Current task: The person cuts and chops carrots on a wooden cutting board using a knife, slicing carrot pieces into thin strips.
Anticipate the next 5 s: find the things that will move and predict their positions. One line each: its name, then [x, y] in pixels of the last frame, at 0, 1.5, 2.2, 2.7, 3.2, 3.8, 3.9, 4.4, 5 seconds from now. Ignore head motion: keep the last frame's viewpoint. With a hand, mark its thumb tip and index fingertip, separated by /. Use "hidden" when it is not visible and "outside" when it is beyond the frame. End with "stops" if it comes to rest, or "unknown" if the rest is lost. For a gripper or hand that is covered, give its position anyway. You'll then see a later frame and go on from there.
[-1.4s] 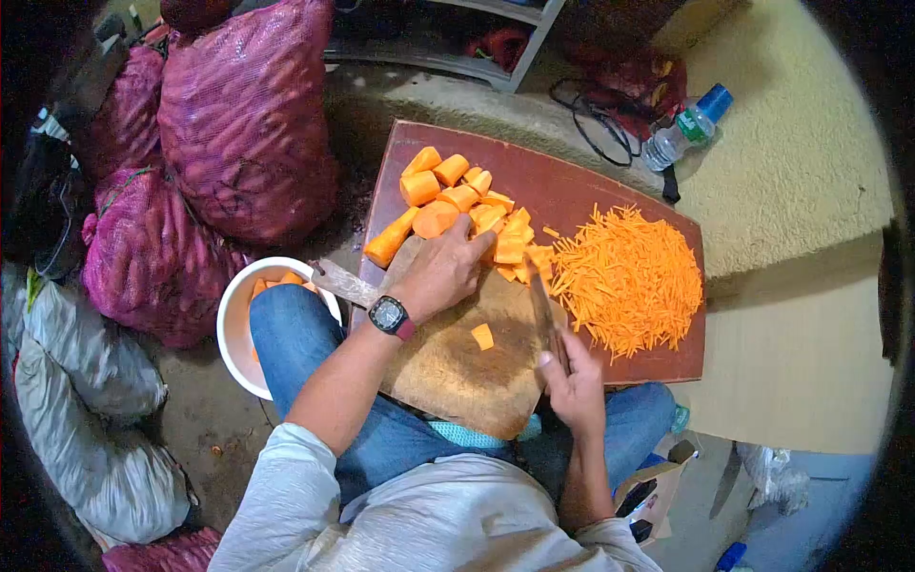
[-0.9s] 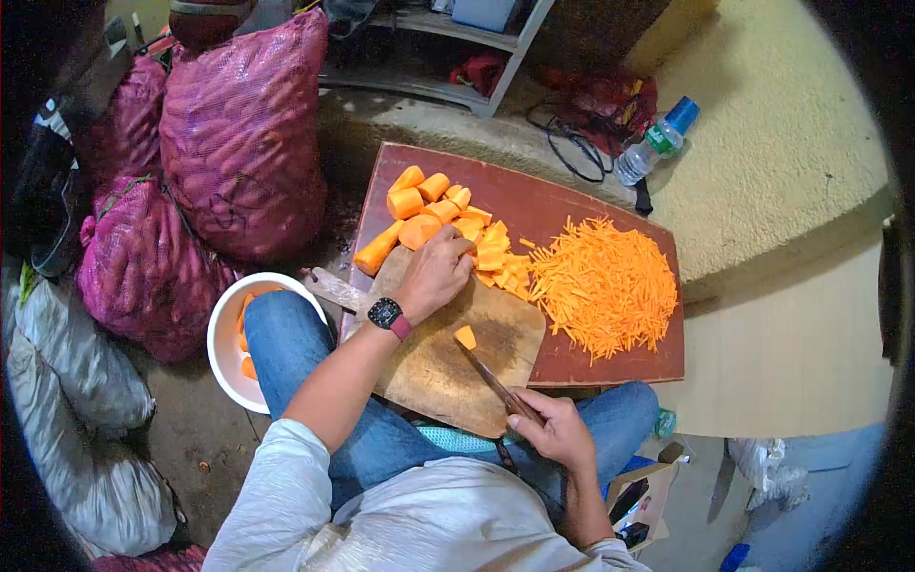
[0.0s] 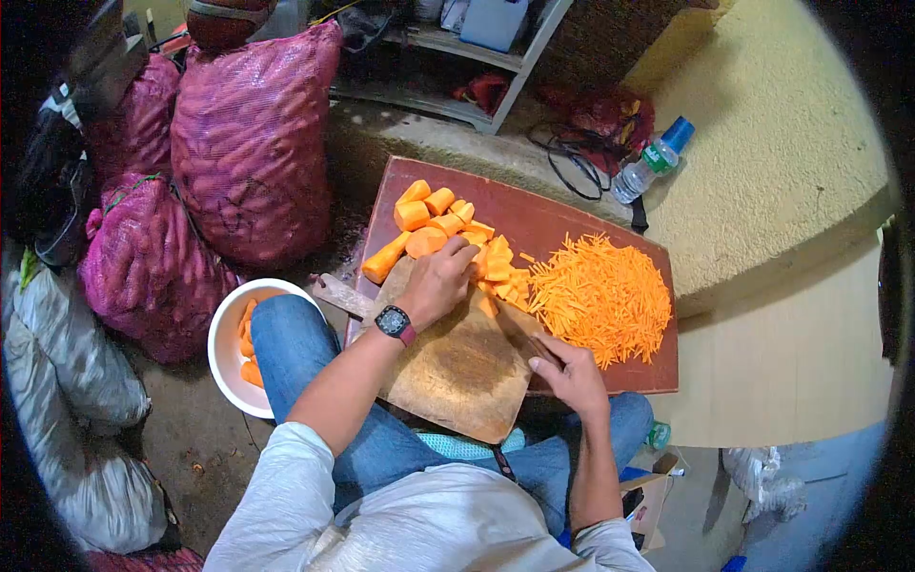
knife with wooden handle: [526, 335] [499, 354] [507, 358] [505, 356] [503, 356] [500, 386] [499, 387] [530, 351] [520, 368]
stack of carrot slices: hidden hidden hidden [496, 256] [480, 287] [463, 362] stops
square carrot slice: hidden hidden hidden hidden hidden [497, 308] [497, 308] [491, 306] [493, 286]
left hand: [471, 270]/[477, 251] [463, 261]/[463, 237] [500, 277]/[503, 254] [493, 272]/[505, 245] [479, 301]/[480, 277] [458, 374]/[463, 354] [456, 376]/[461, 357] [453, 381]/[456, 366] [456, 380]/[463, 362]
right hand: [533, 365]/[534, 337] [526, 351]/[509, 350] [524, 351]/[512, 365] [527, 350]/[518, 371] [523, 352]/[512, 367] [514, 416]/[507, 401] [510, 420]/[503, 405] [543, 379]/[538, 363] [530, 409]/[528, 385]

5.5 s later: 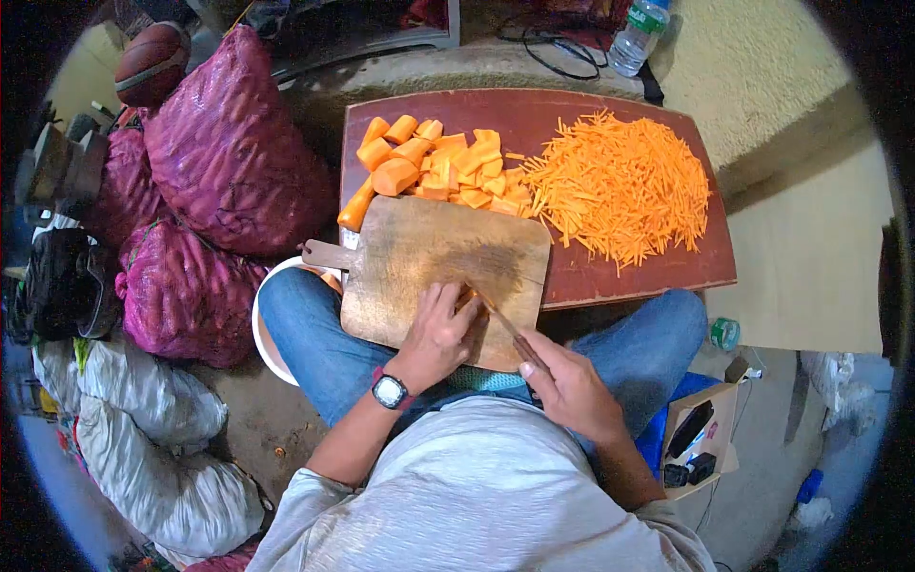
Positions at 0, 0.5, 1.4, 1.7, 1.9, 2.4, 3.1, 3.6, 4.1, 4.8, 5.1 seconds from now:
knife with wooden handle: [509, 329] [502, 319] [475, 297] [475, 298] [491, 315] [470, 295] [464, 296] [486, 321] [470, 308] [468, 306] [471, 314]
left hand: [475, 326]/[479, 301] [467, 335]/[475, 306] [469, 332]/[476, 310] [469, 333]/[475, 310] [468, 334]/[474, 310] [469, 336]/[474, 309] [465, 339]/[471, 312] stops
right hand: [524, 367]/[524, 326] [526, 376]/[523, 338] [504, 351]/[499, 316] [506, 349]/[501, 314] [513, 365]/[507, 327] [500, 345]/[496, 311] [494, 349]/[491, 313] [504, 361]/[500, 325] [495, 354]/[493, 321] [494, 347]/[489, 317] [494, 355]/[491, 321]

